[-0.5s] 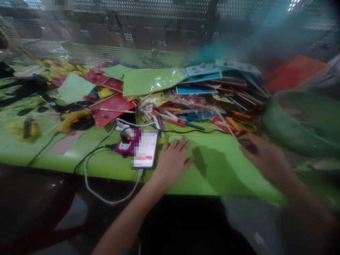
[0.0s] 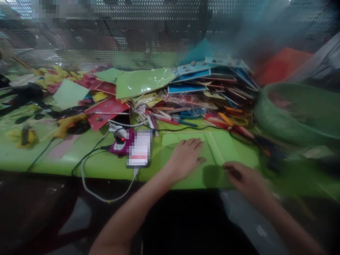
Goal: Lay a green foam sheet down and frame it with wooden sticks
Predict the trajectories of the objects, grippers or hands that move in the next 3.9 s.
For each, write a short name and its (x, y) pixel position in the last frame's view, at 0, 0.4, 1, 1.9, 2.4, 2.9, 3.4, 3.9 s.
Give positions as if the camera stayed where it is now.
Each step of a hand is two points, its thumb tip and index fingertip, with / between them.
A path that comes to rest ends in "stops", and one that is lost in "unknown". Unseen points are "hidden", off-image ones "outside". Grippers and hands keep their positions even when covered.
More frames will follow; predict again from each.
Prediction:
thin wooden stick: (218, 150) (216, 153) (216, 157) stops
left hand: (205, 158)/(202, 143) (206, 160)/(206, 145) (208, 156)/(212, 144) (208, 156)/(211, 146) (208, 157)/(211, 146) (208, 159)/(211, 146) (207, 158)/(211, 146) (207, 159)/(208, 148)
right hand: (230, 172)/(222, 169) (226, 171)/(219, 168) (224, 169)/(218, 167) (221, 171)/(216, 167) (221, 172)/(215, 167) (221, 173)/(215, 167) (226, 165)/(220, 160) (231, 127)/(227, 126)

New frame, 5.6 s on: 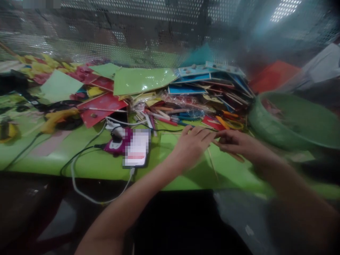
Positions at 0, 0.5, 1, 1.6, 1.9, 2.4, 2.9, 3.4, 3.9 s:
orange pen: (230, 149) (240, 140) (269, 126) (227, 134) (224, 134) (222, 134) (221, 134) (222, 137) (223, 140)
left hand: (207, 141)/(214, 131) (215, 146)/(211, 146) (199, 146)/(198, 150) (206, 149)/(203, 148) (206, 149)/(203, 148) (206, 149)/(203, 149) (205, 149)/(202, 148) (204, 149)/(202, 148) (203, 149)/(204, 145)
right hand: (217, 145)/(212, 138) (235, 138)/(224, 139) (261, 116)/(250, 122) (215, 132)/(217, 132) (213, 131)/(215, 132) (212, 132)/(215, 133) (212, 132)/(215, 133) (215, 135)/(217, 137) (217, 139)/(220, 142)

